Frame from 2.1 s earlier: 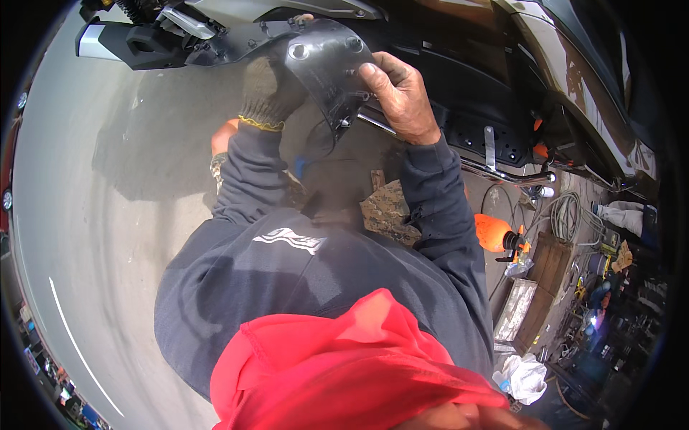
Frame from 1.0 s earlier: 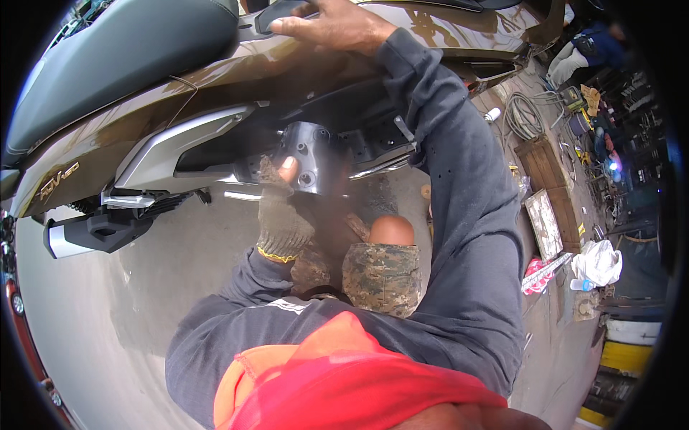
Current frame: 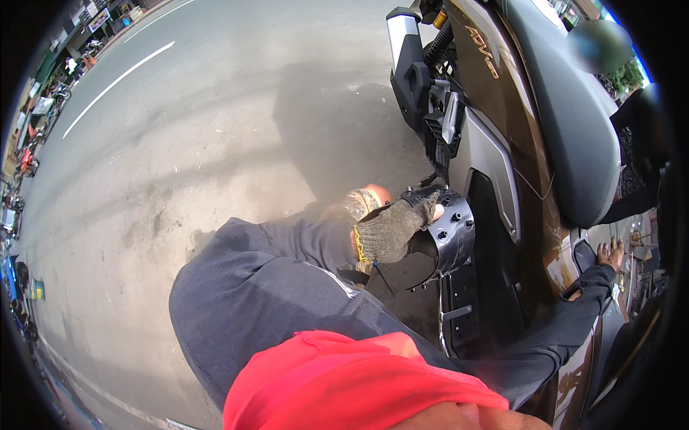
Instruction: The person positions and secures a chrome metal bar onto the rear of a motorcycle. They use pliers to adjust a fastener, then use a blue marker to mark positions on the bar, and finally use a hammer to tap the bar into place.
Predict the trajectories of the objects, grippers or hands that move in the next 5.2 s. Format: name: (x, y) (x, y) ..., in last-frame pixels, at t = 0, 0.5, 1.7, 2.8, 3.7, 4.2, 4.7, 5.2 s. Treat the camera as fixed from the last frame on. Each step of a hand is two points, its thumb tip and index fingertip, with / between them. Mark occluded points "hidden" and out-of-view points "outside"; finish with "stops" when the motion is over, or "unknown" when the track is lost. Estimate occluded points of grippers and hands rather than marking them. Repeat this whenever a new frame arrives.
black rubber footboard mat: (450, 231) (432, 232) (400, 189) (385, 172) (399, 191) (391, 187) (397, 195) (394, 200)
yellow-handled long-nose pliers: hidden (614, 243) (644, 238) (401, 203) (396, 222) (412, 223) (407, 221) (402, 225)
left hand: (430, 215)/(423, 220) (419, 208)/(422, 211) (382, 165)/(394, 168) (374, 175)/(380, 164) (386, 193)/(397, 188) (373, 216)/(386, 194) (386, 206)/(389, 191) (378, 214)/(385, 207)
right hand: (621, 240)/(617, 237) (617, 243)/(618, 242) (648, 211)/(647, 214) (403, 255)/(389, 236) (395, 272)/(384, 260) (434, 266)/(408, 270) (416, 256)/(387, 228) (411, 260)/(384, 231)

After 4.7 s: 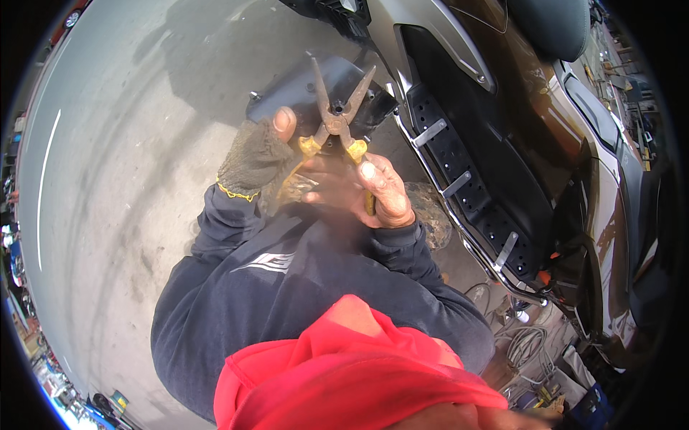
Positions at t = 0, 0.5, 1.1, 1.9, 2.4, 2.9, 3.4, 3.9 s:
black rubber footboard mat: (314, 99) (313, 106) (317, 115) (300, 102) (288, 101) (277, 104) (296, 118) (286, 104)
yellow-handled long-nose pliers: (336, 126) (334, 134) (340, 144) (322, 142) (317, 113) (307, 125) (315, 140) (305, 137)
left hand: (304, 120)/(305, 98) (298, 136)/(310, 119) (322, 156)/(310, 124) (290, 105)/(303, 110) (294, 105)/(296, 96) (282, 116)/(289, 106) (289, 130)/(299, 129) (285, 127)/(283, 111)
right hand: (368, 164)/(320, 145) (365, 172)/(319, 149) (364, 179)/(305, 162) (338, 148)/(333, 200) (330, 128)/(309, 146) (328, 143)/(314, 164) (332, 155)/(292, 158) (317, 145)/(301, 185)

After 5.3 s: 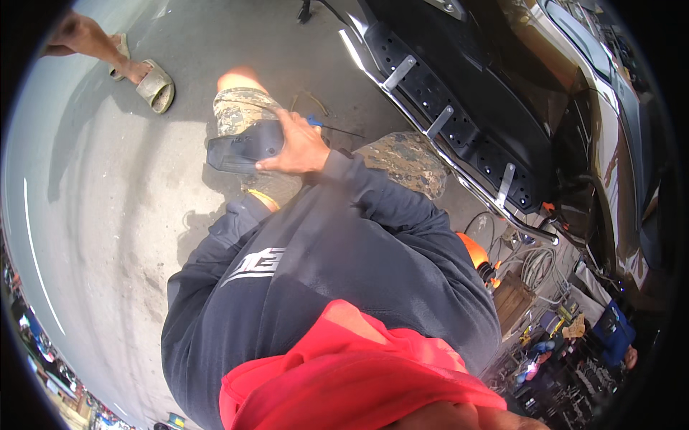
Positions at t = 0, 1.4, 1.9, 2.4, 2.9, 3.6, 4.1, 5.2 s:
black rubber footboard mat: (248, 146) (437, 104) (446, 103) (457, 125) (458, 129) (452, 109) (443, 103) (431, 95)
left hand: (308, 172)/(318, 139) (501, 184)/(511, 162) (512, 159)/(505, 156) (517, 175)/(511, 174) (510, 191)/(512, 179) (517, 194)/(526, 184) (514, 182)/(521, 170) (511, 181)/(515, 174)
right hand: (261, 169)/(277, 108) (493, 199)/(493, 182) (474, 231)/(477, 223) (488, 237)/(493, 228) (502, 236)/(506, 228) (512, 202)/(524, 233) (519, 192)/(508, 239) (516, 194)/(498, 232)

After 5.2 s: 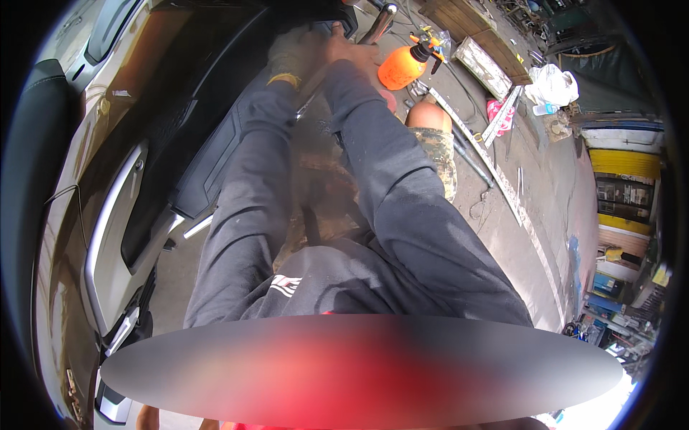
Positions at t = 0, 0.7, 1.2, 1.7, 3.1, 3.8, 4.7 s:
black rubber footboard mat: (231, 131) (225, 130) (259, 104) (258, 108) (250, 110) (232, 111) (263, 83)
left hand: (317, 37)/(309, 30) (316, 29)/(313, 37) (330, 53)/(313, 41) (347, 61)/(318, 50) (305, 71)/(290, 58) (298, 49)/(295, 40) (238, 125)/(244, 119)
right hand: (332, 29)/(376, 47) (332, 37)/(358, 41) (337, 35)/(348, 43) (340, 38)/(347, 46) (316, 37)/(302, 35) (328, 37)/(312, 26) (313, 47)/(312, 41)

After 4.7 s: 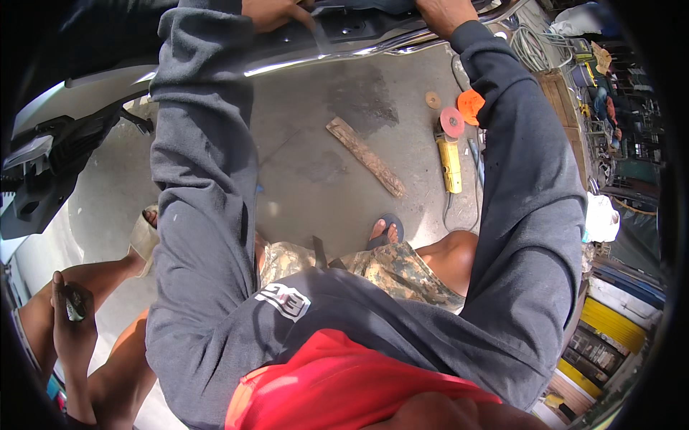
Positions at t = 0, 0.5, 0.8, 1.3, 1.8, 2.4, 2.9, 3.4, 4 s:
black rubber footboard mat: (350, 5) (313, 31) (296, 45) (283, 38) outside (323, 21) (314, 19) (315, 13) (286, 18)
left hand: (296, 24)/(306, 25) (367, 6)/outside (412, 17)/outside (417, 12)/(414, 1) (412, 8)/outside (393, 7)/outside (387, 8)/outside (378, 13)/(362, 0) (362, 4)/outside
right hand: (421, 9)/(424, 5) (425, 3)/outside (449, 12)/(446, 1) (444, 11)/outside (434, 25)/(457, 14) (433, 20)/(452, 17) stops

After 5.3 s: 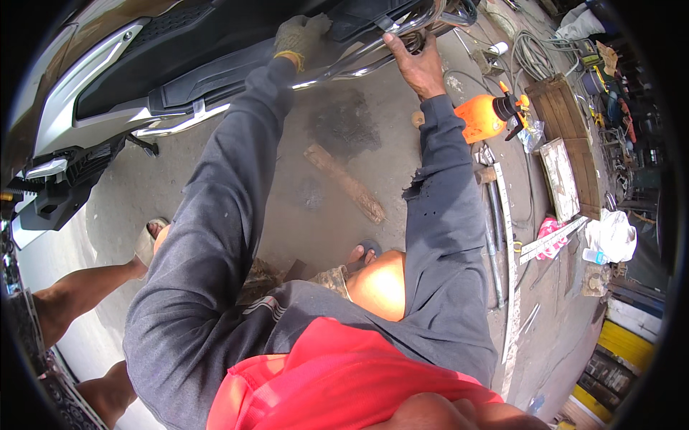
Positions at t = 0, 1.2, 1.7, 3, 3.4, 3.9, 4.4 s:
black rubber footboard mat: (256, 62) (241, 65) (278, 51) (221, 72) (217, 68) (235, 67) (294, 58)
left hand: (324, 24)/(318, 22) (318, 35)/(319, 29) (327, 35)/(320, 37) (304, 58)/(298, 47) (299, 67)/(299, 60) (303, 69)/(303, 56) (283, 69)/(279, 40)
right hand: (382, 38)/(414, 28) (376, 40)/(421, 34) (383, 46)/(412, 26) (308, 148)/(311, 139) (303, 150)/(305, 141) (324, 50)/(311, 33) (315, 49)/(305, 37)

